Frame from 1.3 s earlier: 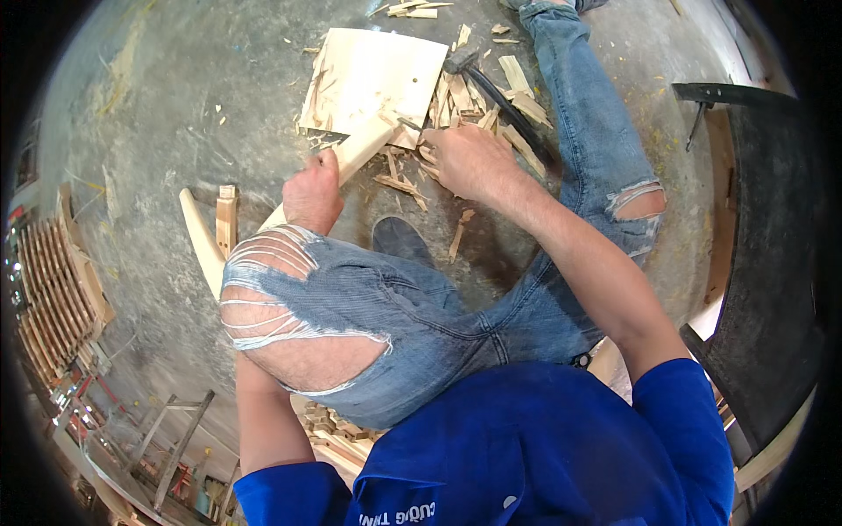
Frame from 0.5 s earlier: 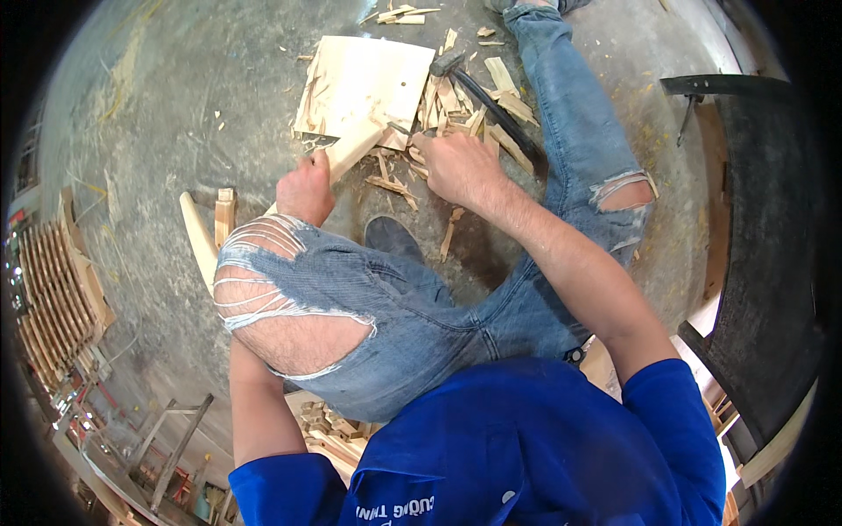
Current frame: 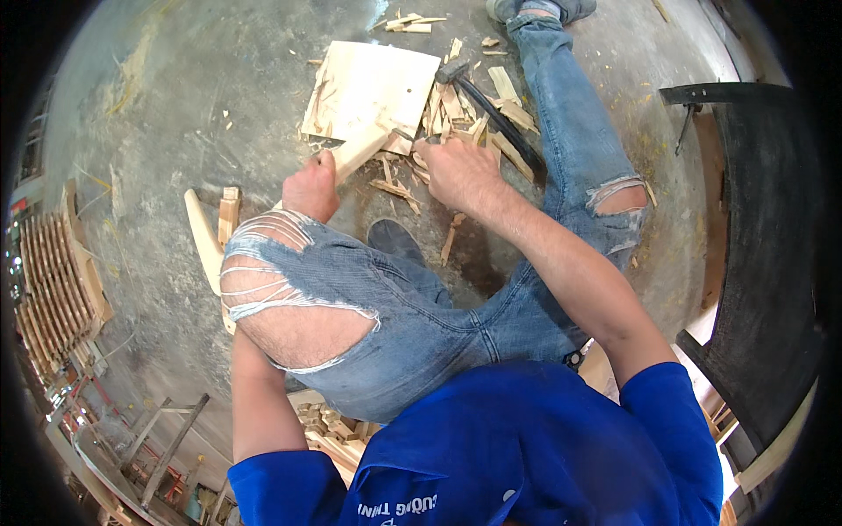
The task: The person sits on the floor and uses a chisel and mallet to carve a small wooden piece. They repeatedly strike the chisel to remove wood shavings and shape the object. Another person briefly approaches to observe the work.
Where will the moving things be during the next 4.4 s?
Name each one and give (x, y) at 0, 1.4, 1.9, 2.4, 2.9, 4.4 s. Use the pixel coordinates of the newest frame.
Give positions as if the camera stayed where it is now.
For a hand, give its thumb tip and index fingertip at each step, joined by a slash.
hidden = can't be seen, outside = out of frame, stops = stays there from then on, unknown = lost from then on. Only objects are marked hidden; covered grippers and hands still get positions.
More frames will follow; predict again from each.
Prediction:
metal chisel: (414, 141) (411, 132) (401, 130) (406, 131) stops
right hand: (442, 169)/(433, 159) (437, 162)/(434, 159) (419, 160)/(419, 152) (429, 160)/(416, 143) (435, 169)/(432, 163) (432, 162)/(428, 155)

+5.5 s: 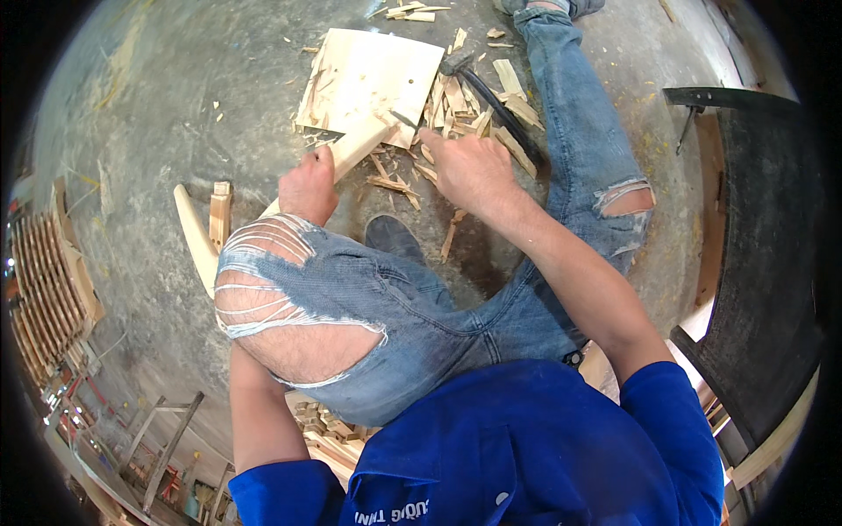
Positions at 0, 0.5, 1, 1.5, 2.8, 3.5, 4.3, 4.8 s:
curved pale wooden piece: (337, 160) (337, 165) (335, 162) (334, 165) (328, 166) (323, 169) (318, 168) (313, 170)
metal chisel: (417, 128) (416, 135) (408, 125) (407, 137) (397, 132) (406, 139) stops
left hand: (322, 184)/(319, 162) (322, 187)/(319, 163) (321, 184)/(319, 161) (319, 185)/(317, 164) (313, 192)/(312, 168) (304, 192)/(308, 167) (299, 188)/(305, 164) (294, 191)/(300, 167)
right hand: (449, 167)/(440, 149) (437, 168)/(432, 153) (429, 153)/(422, 144) (440, 169)/(417, 146) (418, 164)/(405, 144) (432, 172)/(415, 149) (427, 172)/(417, 151) (427, 175)/(411, 147)

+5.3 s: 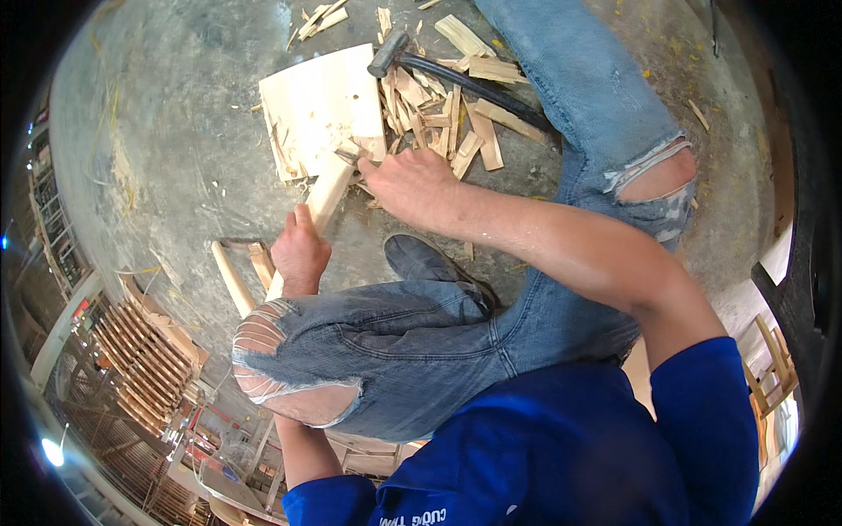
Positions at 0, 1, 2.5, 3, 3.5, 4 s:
curved pale wooden piece: (317, 209) (317, 213) (324, 205) (322, 203) (322, 205) (340, 210)
metal chisel: (360, 159) (363, 167) (385, 155) (386, 154) (382, 152) (383, 160)
left hand: (312, 236)/(305, 214) (311, 239)/(304, 217) (315, 231)/(308, 210) (314, 231)/(308, 210) (316, 231)/(306, 206) (338, 228)/(327, 214)
right hand: (390, 190)/(376, 166) (400, 193)/(382, 171) (431, 188)/(412, 166) (433, 181)/(404, 156) (424, 180)/(402, 157) (431, 184)/(405, 162)

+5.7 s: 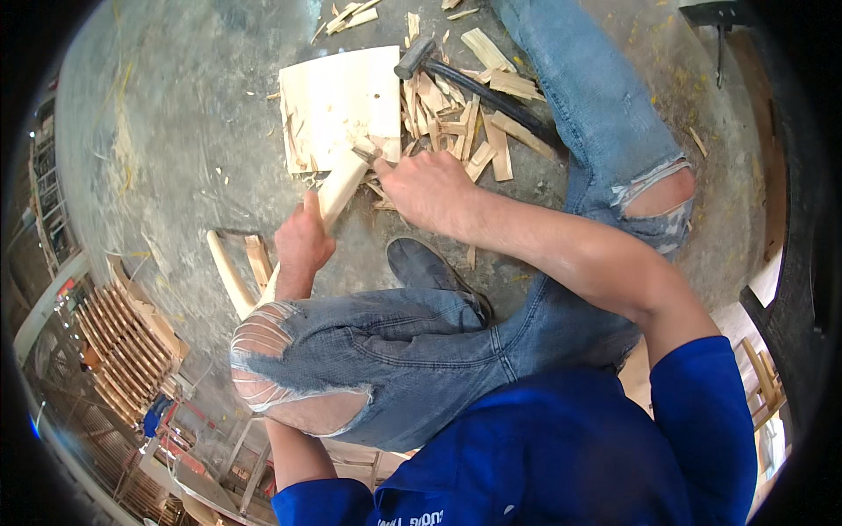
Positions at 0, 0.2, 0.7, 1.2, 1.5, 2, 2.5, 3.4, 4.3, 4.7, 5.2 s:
metal chisel: (376, 160) (385, 162) (394, 154) (392, 152) (390, 149) (394, 149) (395, 150) (393, 156) (390, 151) (382, 144) (397, 151)
right hand: (410, 183)/(389, 158) (422, 189)/(403, 166) (422, 179)/(406, 160) (425, 179)/(402, 152) (427, 177)/(400, 149) (428, 180)/(421, 161) (430, 176)/(409, 157) (434, 190)/(426, 173) (425, 179)/(419, 168) (419, 168)/(393, 149) (448, 186)/(434, 167)

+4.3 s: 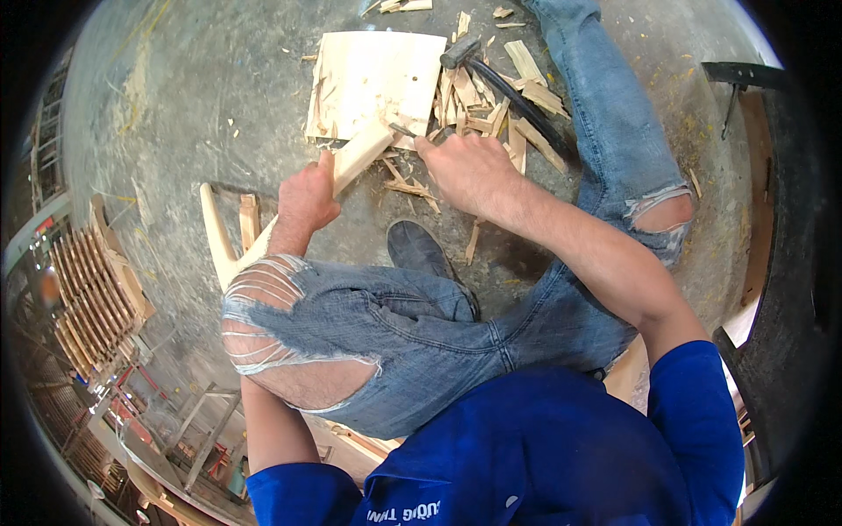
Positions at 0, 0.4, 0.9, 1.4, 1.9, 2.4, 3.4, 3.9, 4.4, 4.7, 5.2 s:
curved pale wooden piece: (339, 171) (341, 169) (340, 171) (281, 167) (314, 147) (339, 160) (317, 187) (288, 157) (306, 177) (325, 181) (333, 175)
metal chisel: (417, 137) (410, 129) (428, 136) (462, 86) (446, 109) (436, 111) (430, 122) (406, 133) (387, 128) (419, 136) (433, 124)
left hand: (323, 196)/(324, 169) (325, 194)/(327, 165) (326, 197)/(325, 169) (307, 197)/(305, 173) (332, 156)/(322, 147) (342, 172)/(340, 147) (321, 192)/(322, 176) (296, 176)/(287, 156) (311, 196)/(311, 169) (328, 204)/(336, 173) (336, 189)/(331, 172)
right hand: (446, 170)/(440, 159) (442, 158)/(419, 136) (470, 178)/(458, 159) (496, 118)/(475, 95) (484, 135)/(460, 115) (470, 141)/(449, 117) (472, 149)/(446, 128) (442, 162)/(413, 137) (422, 149)/(394, 130) (462, 169)/(431, 148) (466, 156)/(447, 126)

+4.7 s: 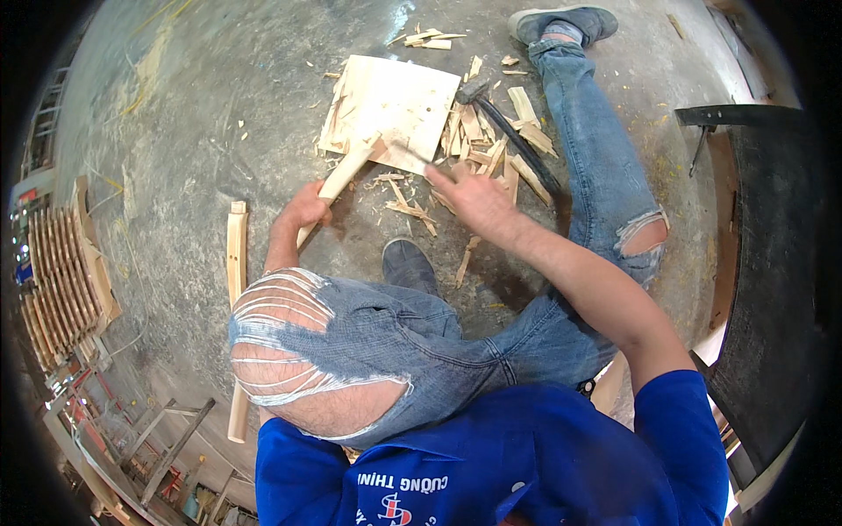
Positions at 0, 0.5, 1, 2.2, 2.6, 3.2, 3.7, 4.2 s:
curved pale wooden piece: (324, 197) (332, 193) (327, 201) (344, 192) stops
metal chisel: (426, 162) (444, 151) (431, 168) (426, 170) (411, 168) (412, 167) (431, 170) (429, 169)
left hand: (324, 219)/(334, 191) (333, 206)/(330, 189) (345, 200)/(337, 179) (359, 194)/(353, 177) stops
right hand: (462, 196)/(436, 175) (471, 182)/(456, 154) (468, 199)/(445, 173) (455, 200)/(455, 192) (441, 202)/(433, 183) (436, 194)/(431, 176) (472, 206)/(453, 179) (466, 206)/(451, 180)

